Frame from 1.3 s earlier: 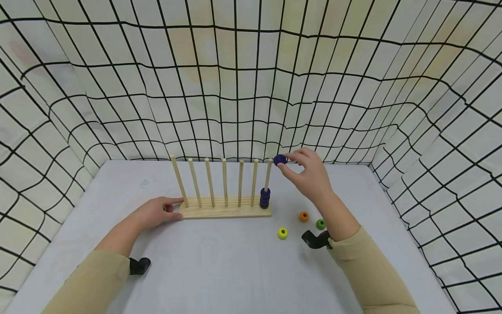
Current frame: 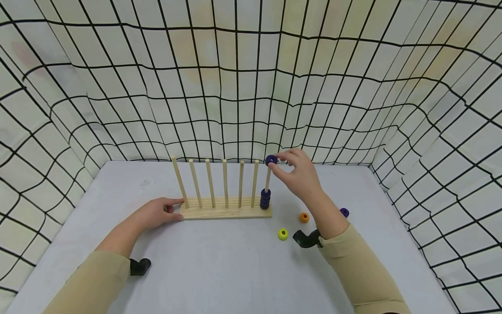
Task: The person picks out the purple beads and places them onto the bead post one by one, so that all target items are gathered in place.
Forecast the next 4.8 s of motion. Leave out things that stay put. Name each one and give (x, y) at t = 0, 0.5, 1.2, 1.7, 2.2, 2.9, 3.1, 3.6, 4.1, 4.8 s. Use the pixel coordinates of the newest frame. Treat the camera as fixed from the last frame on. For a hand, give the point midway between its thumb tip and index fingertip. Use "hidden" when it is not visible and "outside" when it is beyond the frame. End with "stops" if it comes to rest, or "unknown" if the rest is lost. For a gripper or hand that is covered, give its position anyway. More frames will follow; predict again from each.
dark purple bead: (271, 160) (271, 162) (271, 163) (271, 163) (267, 188) stops
right hand: (261, 161) (261, 163) (261, 164) (261, 164) (262, 164) (266, 170) (271, 173) (287, 179) (301, 186) (312, 195)

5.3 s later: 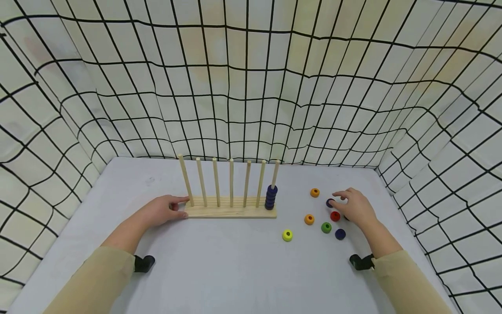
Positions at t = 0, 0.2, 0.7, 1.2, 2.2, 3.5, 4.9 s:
dark purple bead: (330, 202) (330, 202) (331, 203) (331, 203) (329, 195) (315, 182) (298, 168)
right hand: (321, 199) (322, 200) (322, 203) (321, 203) (320, 196) (305, 184) (289, 170)

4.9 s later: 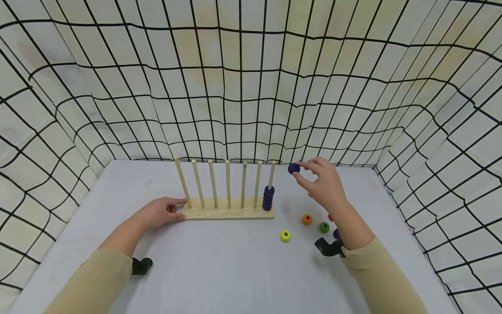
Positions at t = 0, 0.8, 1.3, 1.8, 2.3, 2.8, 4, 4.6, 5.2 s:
dark purple bead: (293, 168) (284, 162) (279, 161) (275, 161) (273, 163) (274, 163) (270, 185) stops
right hand: (285, 170) (275, 163) (270, 162) (266, 162) (264, 163) (265, 164) (268, 167) (279, 174) (292, 181)

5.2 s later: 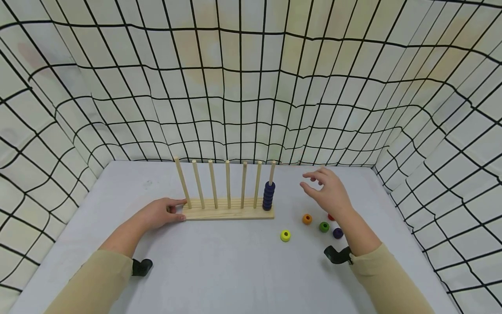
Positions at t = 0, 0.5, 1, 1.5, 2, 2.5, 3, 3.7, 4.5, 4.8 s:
purple bead: (347, 214) (347, 214) (347, 214) (347, 214) (347, 214) (346, 214) (346, 214) (346, 211) (341, 206) (334, 203)
right hand: (292, 181) (300, 187) (318, 196) (329, 204) (335, 210) (336, 215) (336, 216) (336, 214) (331, 209) (325, 206)

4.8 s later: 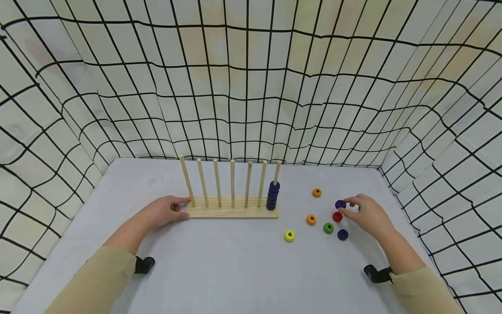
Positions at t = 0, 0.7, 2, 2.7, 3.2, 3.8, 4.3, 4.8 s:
purple bead: (340, 205) (325, 199) (306, 188) (300, 180) (296, 175) (291, 169) (288, 162) (284, 160)
right hand: (330, 207) (316, 201) (296, 189) (291, 181) (286, 178) (281, 171) (278, 164) (274, 162)

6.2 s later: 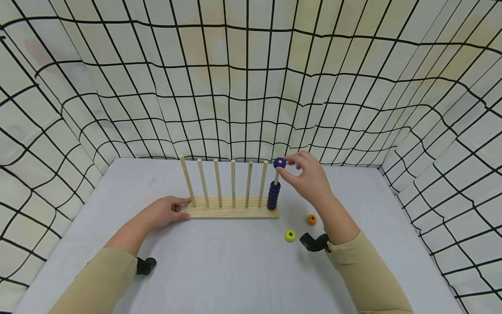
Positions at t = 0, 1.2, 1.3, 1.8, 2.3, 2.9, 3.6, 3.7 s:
purple bead: (279, 163) (279, 164) (279, 164) (276, 180) stops
right hand: (270, 165) (270, 166) (270, 166) (271, 167) (275, 170) (285, 179) (301, 191) (304, 193)

